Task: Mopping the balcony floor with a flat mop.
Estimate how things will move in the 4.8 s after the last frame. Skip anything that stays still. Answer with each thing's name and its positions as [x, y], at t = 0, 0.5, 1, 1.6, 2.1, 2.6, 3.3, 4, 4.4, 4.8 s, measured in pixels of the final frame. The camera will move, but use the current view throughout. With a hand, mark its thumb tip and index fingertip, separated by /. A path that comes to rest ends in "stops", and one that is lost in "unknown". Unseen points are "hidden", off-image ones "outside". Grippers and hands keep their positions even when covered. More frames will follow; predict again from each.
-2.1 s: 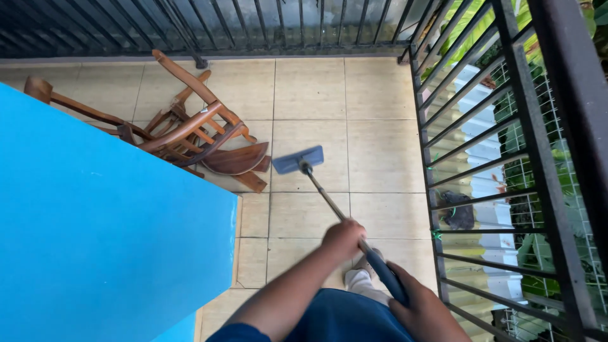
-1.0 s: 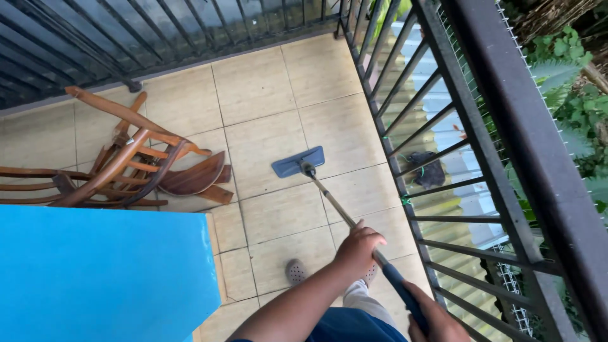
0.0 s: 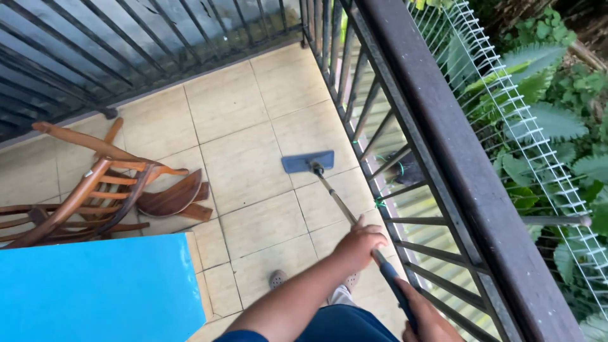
blue flat mop with long handle: [333, 193] [352, 153] [366, 189] [329, 189] [291, 211] [244, 248] [226, 282] [220, 285] [226, 262] [287, 267]
left hand: [376, 246]/[387, 247] [373, 207]/[376, 199] [407, 245]/[406, 244] [382, 235]/[374, 232] [338, 242]/[340, 241] [307, 273]/[302, 277] [291, 306]/[287, 305] [293, 320]/[296, 301] [282, 292]/[287, 290] [348, 314]/[349, 316]
right hand: [411, 330]/[399, 277] [390, 267]/[390, 224] [452, 327]/[433, 277] [424, 301]/[413, 259] [375, 312]/[360, 268] outside/[315, 319] outside outside outside/[283, 337] outside

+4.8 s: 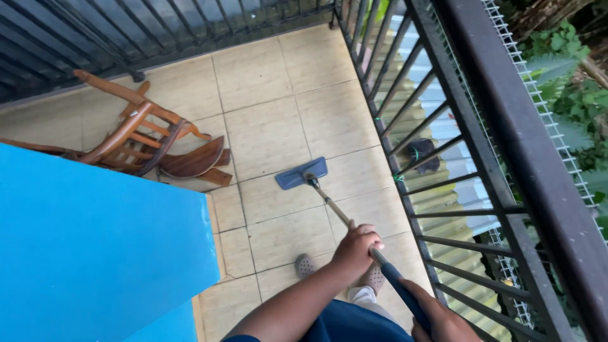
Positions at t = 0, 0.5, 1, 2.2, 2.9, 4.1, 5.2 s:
blue flat mop with long handle: [328, 200] [364, 182] [405, 186] [429, 206] [379, 203] [335, 248] [366, 261]
left hand: [379, 246]/[379, 249] [396, 230]/[395, 230] [426, 247]/[436, 246] [433, 258]/[446, 261] [388, 258]/[392, 246] [373, 302]/[386, 296] [397, 301]/[401, 303]
right hand: [421, 327]/[400, 279] [434, 305]/[422, 260] [469, 319]/[460, 283] [479, 338]/[477, 300] [433, 341]/[427, 312] outside outside

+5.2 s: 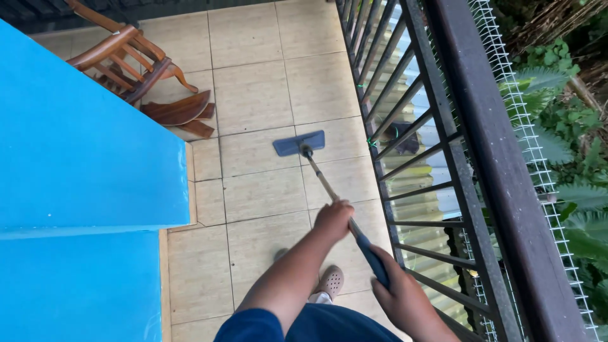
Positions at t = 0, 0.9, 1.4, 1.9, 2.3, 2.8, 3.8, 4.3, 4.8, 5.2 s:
blue flat mop with long handle: [319, 175] [278, 183] [248, 186] [236, 191] [222, 196] [203, 186] [240, 238] [256, 243] [245, 270] [235, 248]
left hand: [345, 222]/[349, 223] [316, 240]/[321, 229] [301, 232]/[294, 230] [276, 235]/[285, 235] [275, 242]/[270, 243] [248, 230]/[253, 231] [287, 273]/[294, 272] [301, 279]/[305, 278] [301, 312]/[301, 308] [275, 286]/[284, 280]
right hand: [374, 282]/[371, 246] [345, 290]/[334, 253] [316, 297]/[310, 253] [290, 312]/[285, 265] [270, 312]/[274, 267] [262, 292]/[258, 252] outside/[312, 309] outside/[322, 322] outside outside/[291, 332]

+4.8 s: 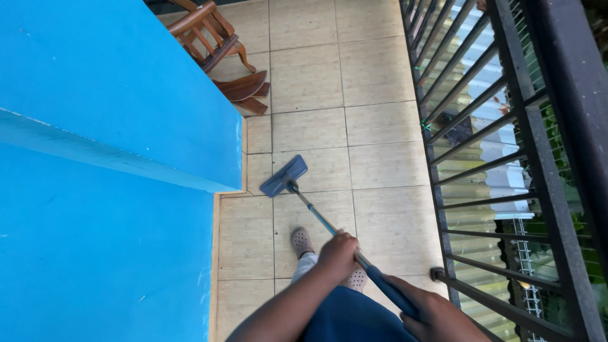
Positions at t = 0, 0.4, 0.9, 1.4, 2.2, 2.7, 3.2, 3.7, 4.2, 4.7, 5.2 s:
blue flat mop with long handle: [311, 207] [300, 192] [366, 207] [366, 180] [384, 175] [410, 134] [433, 150] [452, 157] [444, 166] [436, 186] [435, 233]
left hand: [356, 258]/[357, 255] [330, 238]/[338, 234] [405, 271]/[419, 271] [383, 237]/[394, 237] [389, 226]/[405, 237] [436, 194]/[434, 193] [431, 222]/[447, 219] [449, 229]/[453, 226] [445, 239]/[449, 239] [434, 256]/[439, 257] [447, 308]/[449, 306]
right hand: [407, 318]/[382, 278] [368, 297]/[352, 261] outside/[441, 312] [404, 303]/[411, 266] [421, 307]/[425, 263] [444, 231]/[452, 206] [436, 267]/[452, 252] [456, 272]/[473, 248] [454, 299]/[469, 277] [447, 314]/[458, 287] outside

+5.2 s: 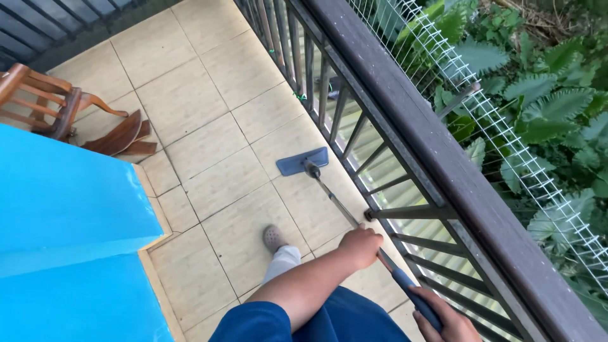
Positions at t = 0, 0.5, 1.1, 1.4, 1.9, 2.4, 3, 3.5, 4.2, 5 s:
blue flat mop with long handle: [332, 196] [307, 197] [270, 223] [241, 236] [211, 260] [179, 264] [179, 292] [205, 314] outside outside
left hand: [373, 251]/[374, 248] [342, 230]/[345, 231] [321, 257]/[327, 251] [298, 260]/[293, 259] [277, 291]/[280, 290] [244, 282]/[246, 280] [249, 298]/[260, 288] [273, 326]/[277, 325] outside outside
right hand: [416, 315]/[412, 287] [386, 295]/[376, 269] [360, 319]/[349, 298] [319, 336]/[307, 299] outside outside/[244, 322] outside outside outside outside

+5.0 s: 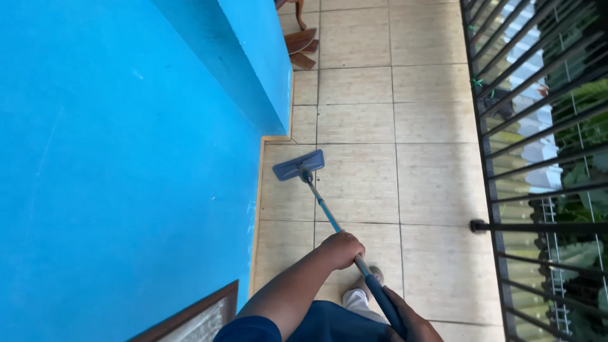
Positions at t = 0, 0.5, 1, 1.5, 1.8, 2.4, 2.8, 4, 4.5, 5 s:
blue flat mop with long handle: [321, 202] [295, 189] [278, 203] [272, 214] [273, 198] [288, 222] [297, 218] [368, 228] [382, 206] [371, 150]
left hand: [350, 256]/[357, 263] [311, 249]/[313, 251] [294, 259]/[294, 263] [290, 273]/[292, 277] [288, 249]/[290, 254] [315, 288]/[324, 293] [321, 275]/[337, 276] [396, 276]/[400, 275] [405, 259]/[417, 265] [383, 204]/[394, 196]
right hand: [389, 329]/[385, 285] [320, 326]/[320, 283] [287, 335]/[303, 298] outside/[298, 314] [286, 326]/[297, 289] outside/[316, 335] outside/[337, 327] outside/[428, 333] outside/[436, 311] [413, 269]/[406, 230]

